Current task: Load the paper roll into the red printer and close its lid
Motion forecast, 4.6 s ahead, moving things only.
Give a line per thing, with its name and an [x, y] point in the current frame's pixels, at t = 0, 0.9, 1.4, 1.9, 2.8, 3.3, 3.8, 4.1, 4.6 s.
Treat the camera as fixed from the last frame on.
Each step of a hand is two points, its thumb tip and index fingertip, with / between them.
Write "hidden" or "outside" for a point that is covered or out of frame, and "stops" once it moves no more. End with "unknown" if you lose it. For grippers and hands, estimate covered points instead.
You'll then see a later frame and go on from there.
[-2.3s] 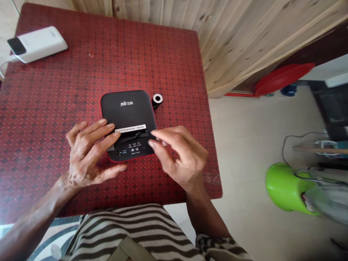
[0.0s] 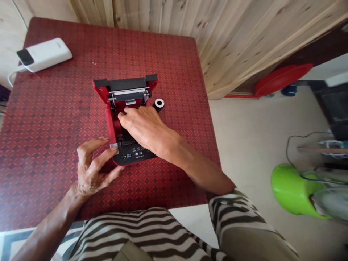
black paper roll with white end: [129, 122] [174, 128] [164, 130] stops
black paper roll with white end: [158, 105] [158, 105] [158, 105] [169, 96] [129, 124] stops
left hand: [120, 160]/[115, 149] [120, 159]/[116, 146] [120, 160]/[115, 147] [122, 162]/[116, 147] [120, 161]/[117, 147] [120, 162]/[117, 147] [102, 101]/[84, 49] [121, 155]/[124, 112] [135, 165]/[131, 136]
right hand: [124, 115]/[120, 124] [162, 132]/[171, 126] [170, 129]/[166, 120] [160, 105]/[159, 93] [131, 119]/[126, 128] [136, 122]/[117, 126] [141, 138]/[128, 148] [145, 145]/[130, 151] [143, 146]/[132, 149]

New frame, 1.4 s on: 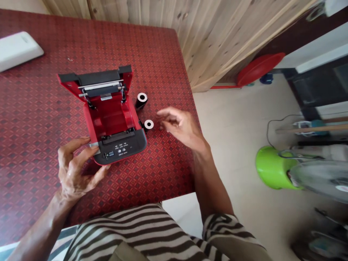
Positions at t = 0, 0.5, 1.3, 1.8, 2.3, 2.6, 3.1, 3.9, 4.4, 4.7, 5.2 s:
red and black printer with hinged lid: [109, 120] [112, 120] [116, 120] [116, 119] [106, 120] [112, 124] [113, 125] [115, 128] stops
black paper roll with white end: [141, 100] [150, 90] [112, 122] [111, 122] [107, 122] stops
left hand: [107, 160]/[96, 147] [109, 161]/[97, 146] [106, 161]/[100, 146] [106, 162]/[99, 147] [66, 98]/[42, 42] [97, 154]/[97, 108] [119, 163]/[111, 133] [113, 169]/[84, 145] [113, 168]/[83, 142] [109, 167]/[94, 151] [107, 160]/[96, 150]
right hand: [155, 123]/[150, 115] [143, 100]/[140, 88] [114, 117]/[110, 126] [118, 119]/[99, 125] [121, 134]/[109, 146] [126, 141]/[110, 149] [124, 143]/[114, 147] [151, 139]/[141, 137] [151, 138]/[140, 136] [152, 142]/[143, 137] [161, 132]/[154, 128]

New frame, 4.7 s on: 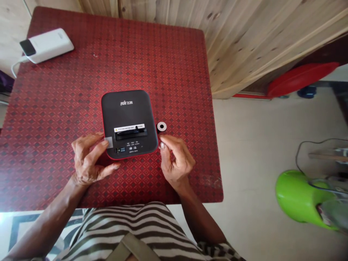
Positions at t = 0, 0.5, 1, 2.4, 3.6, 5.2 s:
red and black printer with hinged lid: [129, 124] [129, 124] [127, 117] [127, 117] [125, 115] [130, 116]
black paper roll with white end: [162, 127] [162, 127] [162, 127] hidden [162, 127] [127, 116]
black paper roll with white end: [123, 118] [123, 118] [123, 118] [139, 112] [155, 101] [155, 101]
left hand: [117, 161]/[106, 144] [117, 154]/[108, 143] [118, 155]/[109, 141] [123, 156]/[105, 133] [127, 153]/[114, 132] [127, 156]/[104, 127]
right hand: [163, 144]/[154, 138] [173, 135]/[167, 130] [166, 131]/[158, 127] [135, 117]/[126, 107] [157, 133]/[156, 125] [128, 115]/[120, 118]

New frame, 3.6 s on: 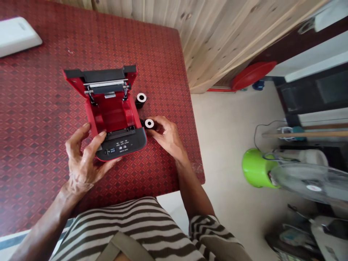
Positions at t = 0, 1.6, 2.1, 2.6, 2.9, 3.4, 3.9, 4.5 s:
red and black printer with hinged lid: [111, 116] [117, 117] [117, 117] [115, 116] [115, 116] [116, 122] stops
black paper roll with white end: [149, 124] [113, 117] [113, 118] [113, 120] [113, 120] hidden hidden hidden
left hand: [117, 154]/[102, 134] [117, 156]/[90, 130] [117, 157]/[90, 133] [77, 152]/[52, 96] [81, 94]/[75, 51] [117, 165]/[112, 129] [121, 159]/[113, 130] [108, 158]/[102, 153]
right hand: [145, 130]/[143, 122] [114, 116]/[107, 119] unknown

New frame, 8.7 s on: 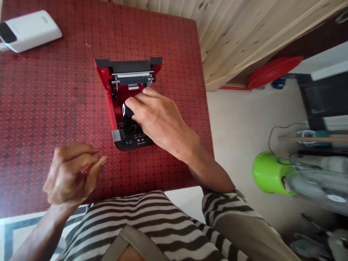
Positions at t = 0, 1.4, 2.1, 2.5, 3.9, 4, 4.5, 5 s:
red and black printer with hinged lid: [132, 107] [133, 111] [132, 115] [132, 116] [132, 112] [132, 111] [133, 108] [132, 107]
black paper roll with white end: [129, 110] [134, 113] [134, 113] [134, 113] [134, 113] [134, 113] [127, 112] [161, 97]
left hand: [103, 152]/[99, 157] [106, 98]/[106, 46] [139, 154]/[131, 121] [138, 153]/[127, 122] [123, 149]/[115, 135] [126, 151]/[116, 135] [125, 149]/[118, 133] [124, 149]/[119, 133]
right hand: [131, 107]/[123, 113] [143, 129]/[132, 138] [146, 136]/[138, 137] [148, 142]/[158, 123] [165, 141]/[163, 126] [168, 132]/[163, 122] [125, 108]/[122, 113] [152, 107]/[152, 94]

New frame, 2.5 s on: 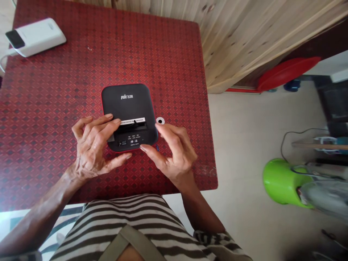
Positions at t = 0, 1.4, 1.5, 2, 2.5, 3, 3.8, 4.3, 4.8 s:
red and black printer with hinged lid: [129, 117] [129, 113] [129, 112] [130, 109] [130, 108] [124, 109] [127, 109] [130, 108] [134, 108]
black paper roll with white end: [160, 122] [160, 122] [160, 122] [160, 122] [160, 122] [160, 122] [171, 118] [136, 113] [126, 116]
black paper roll with white end: [127, 114] [127, 114] [127, 114] [124, 113] [151, 99] [155, 97] stops
left hand: [132, 154]/[120, 123] [119, 150]/[111, 135] [121, 151]/[111, 135] [121, 149]/[113, 134] [121, 149]/[114, 133] [120, 149]/[113, 132] [123, 150]/[114, 132] [122, 151]/[113, 131] [121, 151]/[113, 132]
right hand: [141, 144]/[150, 124] [159, 142]/[157, 128] [162, 133]/[157, 124] [123, 109]/[120, 114] [145, 108]/[146, 96] [144, 101]/[151, 96] [160, 126]/[163, 116] [138, 119]/[128, 112] [129, 113]/[124, 116]

